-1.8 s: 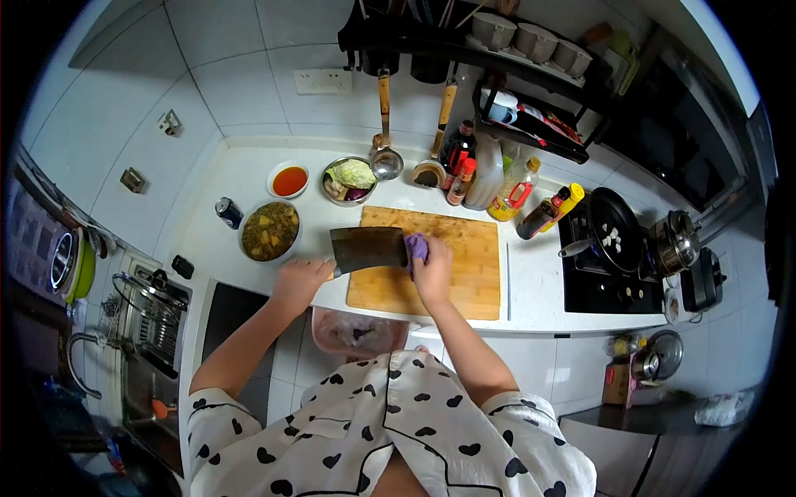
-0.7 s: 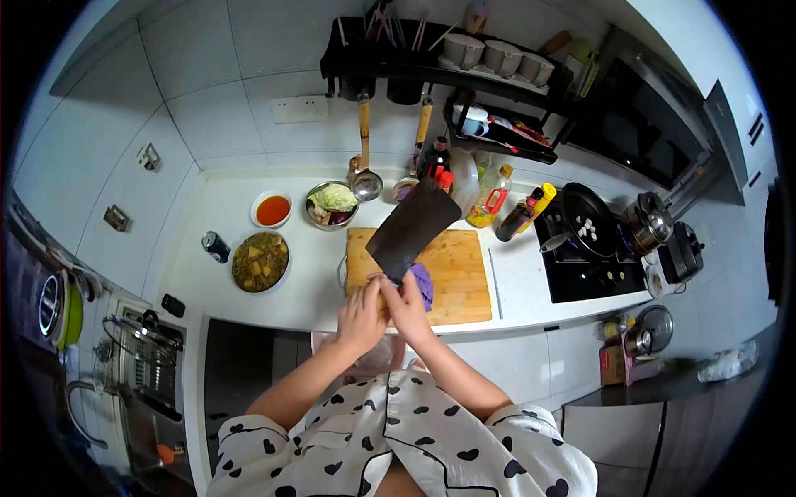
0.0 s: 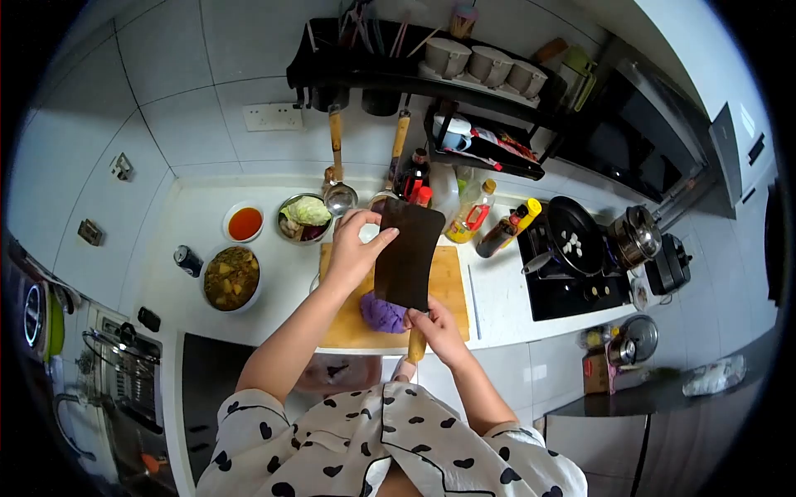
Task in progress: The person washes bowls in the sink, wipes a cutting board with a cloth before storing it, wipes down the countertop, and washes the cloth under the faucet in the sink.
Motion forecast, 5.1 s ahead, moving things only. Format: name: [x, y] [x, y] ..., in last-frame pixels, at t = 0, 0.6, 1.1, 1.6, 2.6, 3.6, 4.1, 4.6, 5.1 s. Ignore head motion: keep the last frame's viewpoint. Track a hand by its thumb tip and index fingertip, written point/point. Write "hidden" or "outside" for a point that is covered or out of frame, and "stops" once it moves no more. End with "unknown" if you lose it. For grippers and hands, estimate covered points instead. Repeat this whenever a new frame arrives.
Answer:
cleaver with wooden handle: [408, 258] [521, 172] [548, 54] [528, 44] [509, 24] [518, 36] hidden hidden hidden
purple cloth: [382, 313] [382, 313] [382, 313] [382, 313] [382, 313] [382, 313] [382, 313] [376, 303] [375, 278]
left hand: [390, 232]/[380, 223] [494, 204]/[488, 172] [558, 90]/[528, 54] [521, 47]/[524, 39] [499, 30]/[488, 25] [499, 46]/[503, 41] [416, 186]/[420, 180] [317, 291]/[311, 282] [317, 300]/[313, 285]
right hand: [411, 311]/[409, 312] [541, 248]/[540, 200] [587, 109]/[575, 78] [561, 50]/[557, 47] [534, 23]/[530, 17] [528, 48]/[523, 41] [447, 206]/[436, 187] [374, 316]/[386, 283] [377, 273]/[381, 254]

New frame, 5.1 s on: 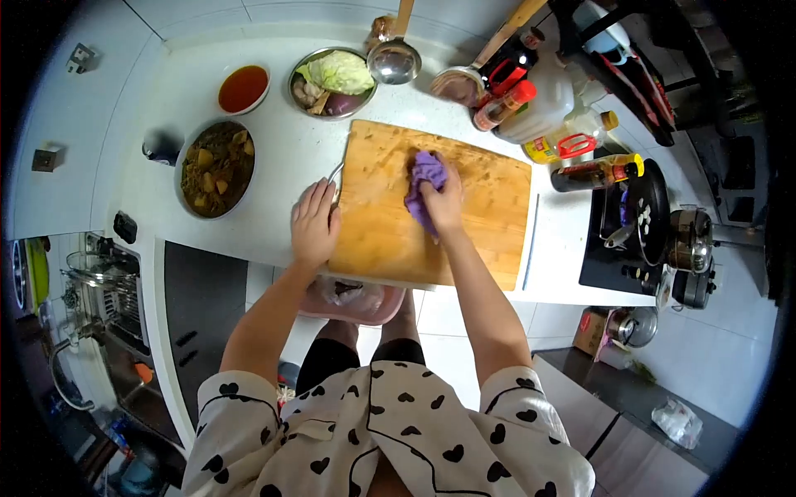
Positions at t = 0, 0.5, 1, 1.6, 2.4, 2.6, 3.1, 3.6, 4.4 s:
purple cloth: [424, 186] [382, 241] [457, 172] [494, 236] [461, 258] [409, 261] [472, 194] [356, 218] [341, 253]
right hand: [430, 183]/[441, 156] [389, 256]/[380, 233] [460, 182]/[457, 160] [496, 247]/[506, 225] [463, 268]/[465, 245] [414, 275]/[414, 256] [470, 191]/[479, 178] [351, 228]/[340, 209] [348, 271]/[342, 253]

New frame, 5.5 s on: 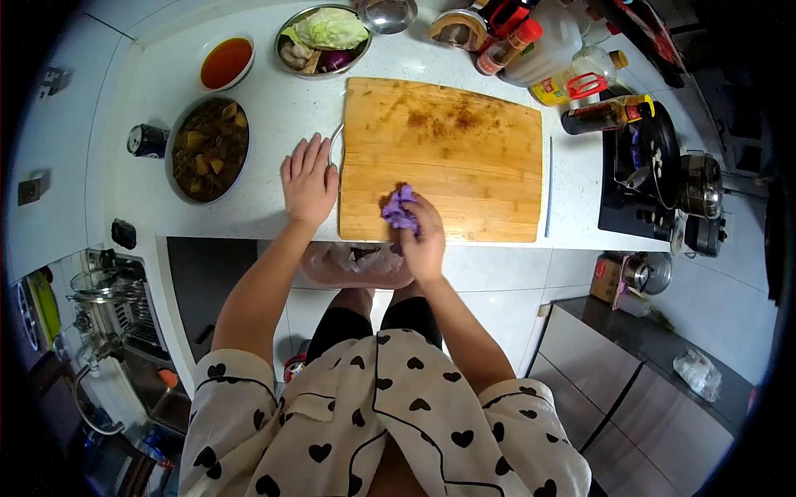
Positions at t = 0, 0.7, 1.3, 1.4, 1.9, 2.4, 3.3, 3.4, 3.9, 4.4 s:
purple cloth: [399, 209] [449, 221] [495, 191] [470, 181] [472, 164] stops
wooden cutting board: [442, 160] [442, 160] [456, 143] [455, 129] [262, 193] [105, 237] hidden hidden hidden hidden
left hand: [331, 169]/[325, 142] [331, 161]/[323, 165] [323, 177]/[357, 123] [284, 347]/[337, 193] outside/[163, 483] [33, 348]/[42, 349] unknown
right hand: [408, 227]/[406, 206] [458, 241]/[462, 215] [516, 194]/[522, 175] [492, 178]/[516, 160] [426, 168]/[414, 132] [119, 46]/[111, 39] unknown

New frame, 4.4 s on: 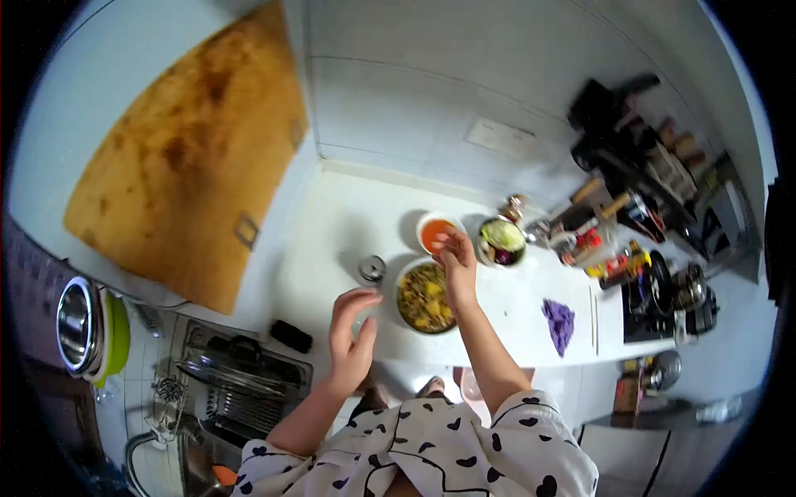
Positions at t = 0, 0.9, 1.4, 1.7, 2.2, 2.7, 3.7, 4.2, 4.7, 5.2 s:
purple cloth: [558, 324] [547, 307] [497, 325] [508, 353] [493, 363] [536, 348] [599, 339] [610, 307] [603, 325] [545, 343]
pair of yellow and blue chopsticks: [593, 321] [593, 321] [593, 321] [593, 321] [593, 321] [593, 321] [591, 309] [585, 315] [581, 318] [563, 327]
left hand: [371, 320]/[374, 301] [503, 321]/[497, 305] [498, 318]/[487, 304] [497, 319]/[488, 305] [500, 320]/[492, 308] [520, 338]/[520, 328] [590, 320]/[590, 313] [588, 318]/[585, 317] [585, 317]/[582, 322] [566, 321]/[564, 329]
right hand: [444, 252]/[446, 230] [551, 311]/[563, 298] [512, 325]/[508, 317] [529, 353]/[523, 346] [512, 368]/[509, 359] [551, 354]/[553, 344] [616, 336]/[613, 325] [619, 315]/[624, 308] [617, 329]/[620, 319] [562, 352]/[562, 340]

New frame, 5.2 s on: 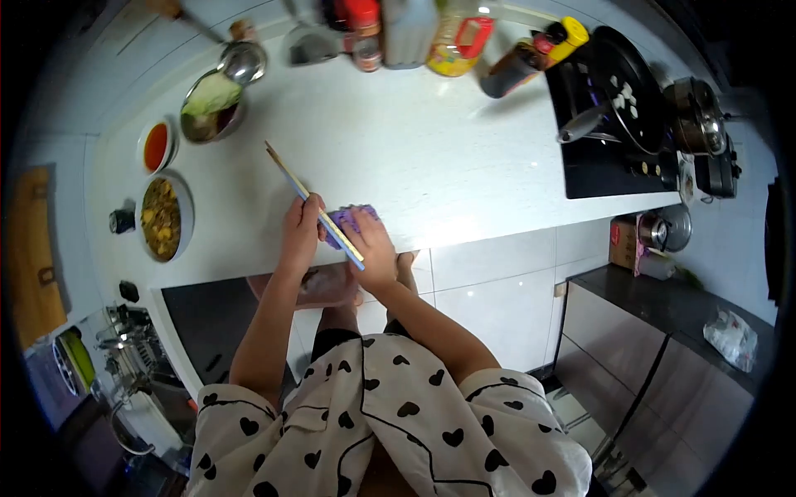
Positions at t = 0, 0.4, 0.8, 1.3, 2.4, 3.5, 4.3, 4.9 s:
purple cloth: [350, 221] [285, 248] [237, 280] [192, 329] [176, 423] [165, 434] stops
pair of yellow and blue chopsticks: [316, 207] [233, 263] [227, 295] [205, 340] [199, 393] stops
left hand: [313, 196]/[322, 210] [210, 266]/[220, 275] [199, 308]/[208, 311] [171, 368]/[178, 369] [181, 435]/[186, 427] [164, 439]/[161, 431] stops
right hand: [358, 243]/[350, 222] [306, 261]/[291, 240] [254, 285]/[237, 272] [189, 319]/[183, 320] [169, 419]/[173, 422] [141, 390]/[139, 392] [161, 431]/[167, 436] [156, 427]/[161, 427]

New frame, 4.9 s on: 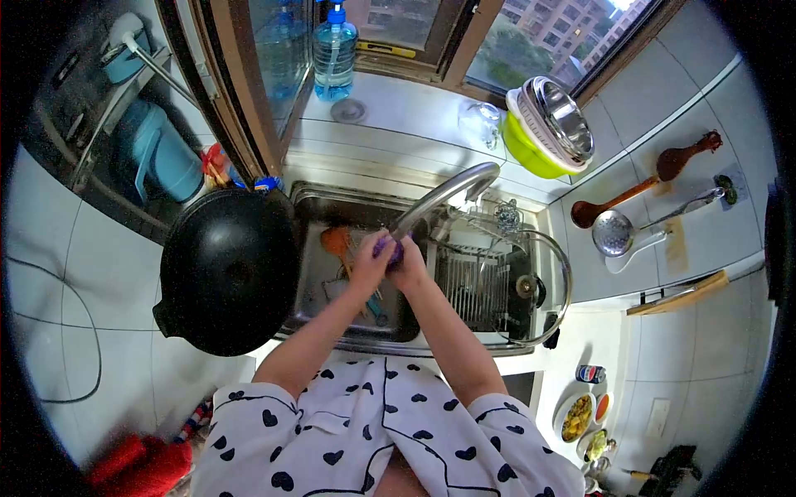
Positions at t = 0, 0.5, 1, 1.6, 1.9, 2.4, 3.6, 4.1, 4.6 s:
purple cloth: [388, 250] [380, 252] [349, 258] [377, 257] [393, 254] [404, 269] [330, 254] [176, 248] [209, 197]
left hand: [392, 244]/[384, 233] [363, 228]/[367, 230] [392, 235]/[383, 235] [396, 234]/[389, 232] [400, 242]/[394, 239] [421, 274]/[404, 258] [319, 260]/[316, 241] [177, 220]/[194, 205] [214, 184]/[218, 170]
right hand: [399, 232]/[386, 231] [401, 227]/[394, 224] [381, 243]/[383, 250] [460, 249]/[449, 246] [463, 242]/[449, 243] [407, 247]/[390, 259] [335, 244]/[333, 231] [159, 264]/[159, 224] [237, 135]/[241, 123]

